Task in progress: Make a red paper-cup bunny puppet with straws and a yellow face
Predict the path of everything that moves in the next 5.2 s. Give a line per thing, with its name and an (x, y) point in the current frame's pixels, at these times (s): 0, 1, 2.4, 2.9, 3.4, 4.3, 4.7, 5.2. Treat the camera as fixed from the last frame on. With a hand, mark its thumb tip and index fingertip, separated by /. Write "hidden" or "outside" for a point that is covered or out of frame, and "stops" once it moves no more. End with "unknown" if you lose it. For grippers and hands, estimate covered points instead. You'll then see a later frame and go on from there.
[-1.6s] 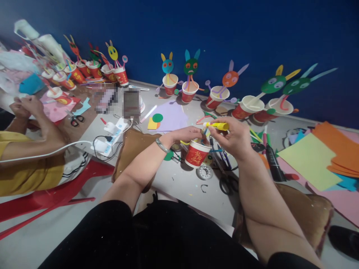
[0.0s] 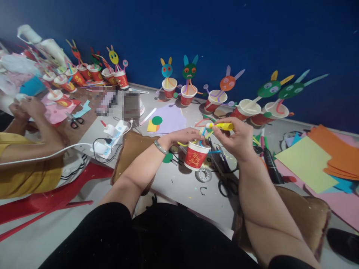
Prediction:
yellow glue stick: (222, 127) (216, 128) (214, 128) (218, 127) (218, 128) (217, 128) (214, 128) (246, 113)
right hand: (212, 128)/(213, 126) (205, 129)/(209, 126) (205, 130)/(205, 127) (206, 129)/(208, 126) (209, 129)/(211, 126) (210, 128)/(212, 125) (206, 130)/(207, 127) (240, 111)/(247, 111)

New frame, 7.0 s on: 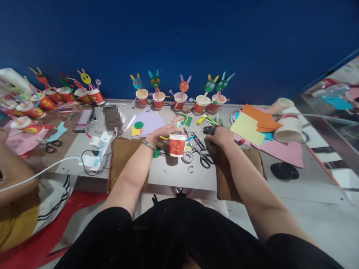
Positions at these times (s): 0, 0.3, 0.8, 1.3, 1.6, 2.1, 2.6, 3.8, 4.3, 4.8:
black hot glue gun: (210, 131) (219, 123) (227, 108) (204, 118) (200, 121) (198, 125) stops
right hand: (207, 136)/(212, 135) (215, 129)/(222, 131) (227, 113)/(226, 115) (196, 124)/(197, 125) (195, 126)/(197, 137) (194, 129)/(196, 141) (194, 130)/(198, 141) stops

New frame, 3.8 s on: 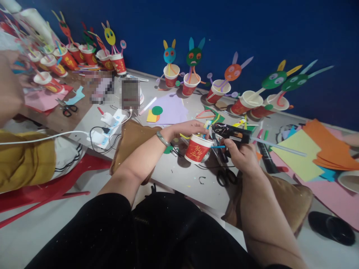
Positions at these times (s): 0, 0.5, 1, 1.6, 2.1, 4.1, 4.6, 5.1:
red paper cup with straws: (197, 150) (197, 151) (197, 151) (196, 152) (197, 151) hidden hidden (200, 122)
black hot glue gun: (232, 134) (233, 134) (232, 135) (235, 134) (234, 135) (238, 141) stops
white tape roll: hidden hidden hidden hidden hidden (213, 138) (191, 134) (191, 134)
right hand: (225, 138)/(223, 152) (224, 138)/(223, 152) (224, 139)/(224, 152) (225, 138)/(224, 151) (224, 138)/(225, 151) (210, 142)/(217, 145) (211, 137)/(211, 138) (206, 144)/(210, 144)

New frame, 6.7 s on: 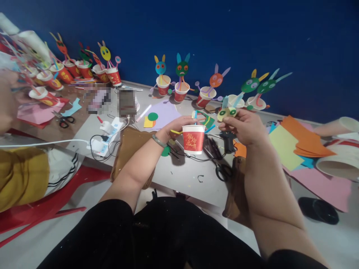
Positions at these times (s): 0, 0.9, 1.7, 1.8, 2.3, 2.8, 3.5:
red paper cup with straws: (193, 140) (194, 147) (193, 150) stops
yellow paper bunny face: (227, 114) (215, 111) (203, 119) (202, 119) stops
left hand: (201, 122)/(201, 127) (205, 130)/(200, 137) (204, 134)/(199, 140) (204, 134)/(199, 140) (208, 134)/(199, 140) (205, 135)/(199, 140) (204, 136)/(199, 141)
right hand: (216, 118)/(223, 117) (207, 117)/(219, 118) (196, 123)/(207, 126) (196, 123)/(207, 127) (196, 124)/(206, 127) (194, 125)/(204, 125) (193, 126)/(199, 126)

